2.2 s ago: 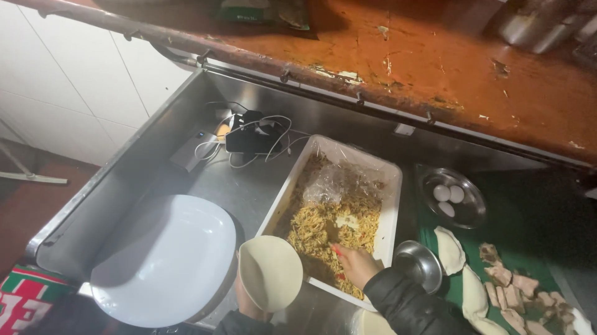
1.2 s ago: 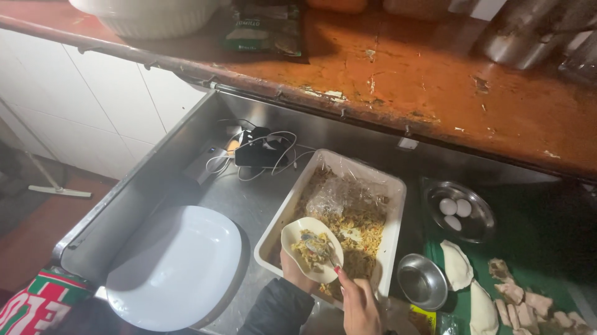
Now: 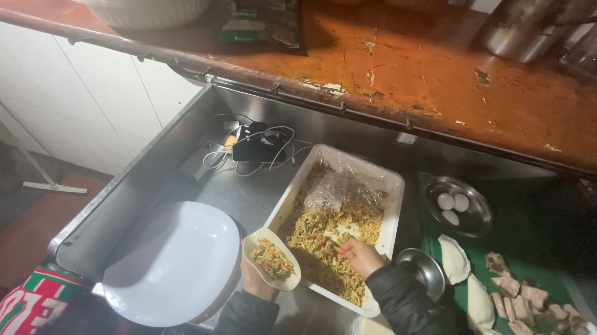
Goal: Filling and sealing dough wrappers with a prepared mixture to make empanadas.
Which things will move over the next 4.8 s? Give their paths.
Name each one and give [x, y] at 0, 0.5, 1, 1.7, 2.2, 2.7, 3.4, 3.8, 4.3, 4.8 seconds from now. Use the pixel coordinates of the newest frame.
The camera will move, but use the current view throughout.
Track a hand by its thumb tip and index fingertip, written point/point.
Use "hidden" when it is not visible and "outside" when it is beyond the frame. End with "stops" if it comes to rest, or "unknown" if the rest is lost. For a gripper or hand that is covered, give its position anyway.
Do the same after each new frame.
round dough wrapper: [271, 260] [278, 256] [310, 253] [311, 256] [304, 256] [288, 249] [272, 250] [270, 248] [302, 248] [301, 253]
red-handled metal spoon: [337, 245] [339, 241] [335, 256] [319, 264] [334, 279] [343, 282] [329, 244] [338, 245] [328, 253] [317, 276]
left hand: [245, 242]/[267, 234] [251, 239]/[275, 230] [277, 228]/[307, 223] [275, 232]/[308, 228] [269, 231]/[299, 225] [254, 231]/[284, 222] [239, 236]/[267, 225] [235, 236]/[264, 222] [267, 231]/[296, 219] [266, 233]/[295, 223]
right hand: [343, 250]/[342, 248] [356, 251]/[348, 248] [344, 290]/[342, 274] [336, 293]/[331, 275] [349, 305]/[345, 292] [367, 302]/[359, 288] [339, 247]/[338, 248] [355, 250]/[347, 250] [340, 278]/[339, 263] [331, 300]/[329, 290]

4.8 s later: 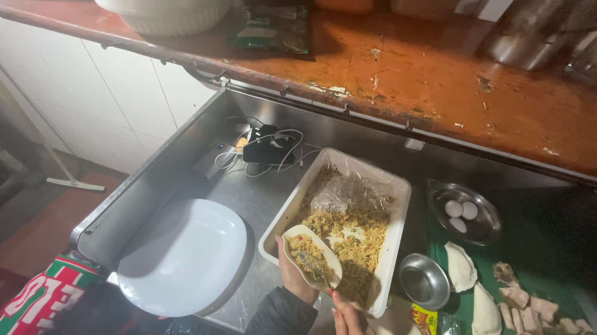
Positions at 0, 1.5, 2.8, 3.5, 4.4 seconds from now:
round dough wrapper: [312, 258] [316, 258] [308, 258] [306, 263] [292, 261]
red-handled metal spoon: [326, 283] [326, 257] [350, 275] [363, 258] [355, 277]
left hand: [278, 237]/[307, 228] [277, 241]/[309, 229] [273, 241]/[300, 229] [271, 242]/[298, 239] [259, 247]/[285, 232]
right hand: [340, 308]/[338, 298] [345, 288]/[339, 273] [366, 301]/[361, 290] [376, 287]/[374, 270] [347, 305]/[353, 305]

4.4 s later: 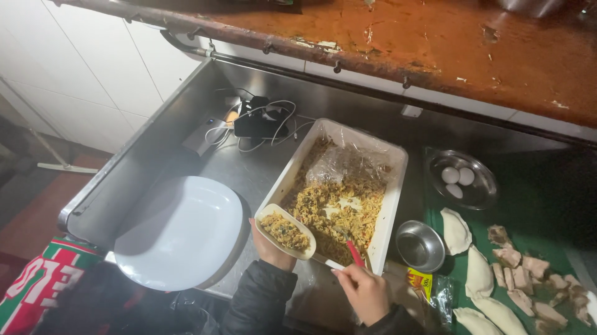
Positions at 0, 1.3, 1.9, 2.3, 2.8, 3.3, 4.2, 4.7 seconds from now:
round dough wrapper: [285, 232] [281, 231] [276, 231] [278, 227] [296, 224] [295, 223] [302, 227] [301, 231]
red-handled metal spoon: [349, 244] [349, 223] [341, 226] [344, 221] [328, 233] [313, 243] [327, 231] [331, 232]
left hand: [251, 219]/[277, 204] [248, 218]/[273, 207] [243, 219]/[268, 207] [246, 217]/[270, 202] [264, 210]/[289, 196] [261, 208]/[287, 197] [268, 209]/[294, 200] [267, 208]/[299, 212]
right hand: [341, 271]/[347, 270] [361, 225]/[354, 226] [348, 227]/[348, 228] [365, 227]/[353, 225] [341, 263]/[336, 242] [331, 268]/[323, 246] [345, 263]/[340, 241] [334, 260]/[340, 240]

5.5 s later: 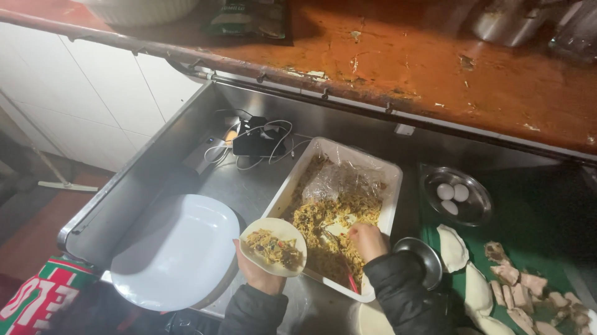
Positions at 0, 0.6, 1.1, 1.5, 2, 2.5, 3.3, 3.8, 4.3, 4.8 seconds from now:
round dough wrapper: [273, 248] [270, 248] [286, 244] [284, 246] [289, 252] [293, 254] [293, 253] [296, 255] stops
left hand: [237, 240]/[265, 222] [235, 241]/[260, 223] [254, 234]/[280, 219] [255, 234]/[282, 219] [259, 234]/[285, 228] [262, 234]/[291, 233] [260, 234]/[287, 228] [265, 234]/[296, 236] stops
right hand: [354, 230]/[351, 230] [346, 227]/[344, 223] [308, 256]/[304, 246] [303, 265]/[296, 259] [316, 270]/[307, 258] [328, 285]/[322, 272] [325, 303]/[311, 272] [330, 277]/[331, 268] [322, 278]/[325, 261] [322, 276]/[325, 265]

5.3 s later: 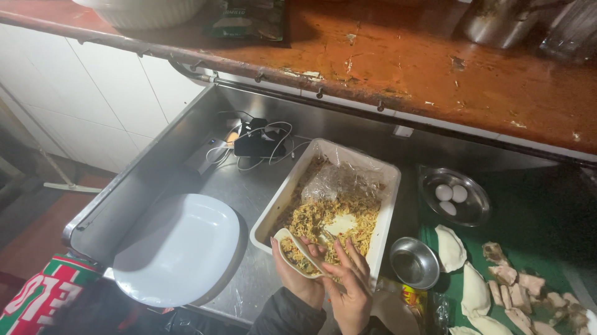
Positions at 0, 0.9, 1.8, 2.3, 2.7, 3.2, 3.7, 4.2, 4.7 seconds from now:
round dough wrapper: [298, 256] [304, 260] [306, 262] [309, 262] [311, 266] [312, 267] [313, 266] [323, 268] [338, 257]
left hand: [270, 240]/[298, 241] [267, 239]/[303, 244] [271, 248]/[301, 242] [276, 250]/[308, 246] [281, 253]/[311, 256] [275, 251]/[306, 255] [281, 254]/[308, 256] [291, 258]/[310, 250] [297, 237]/[320, 237]
right hand: [322, 274]/[328, 268] [329, 278]/[332, 267] [320, 277]/[327, 263] [328, 298]/[314, 262] [318, 302]/[311, 264] [318, 284]/[328, 258] [321, 274]/[326, 264] [323, 273]/[327, 264] [339, 281]/[344, 255]

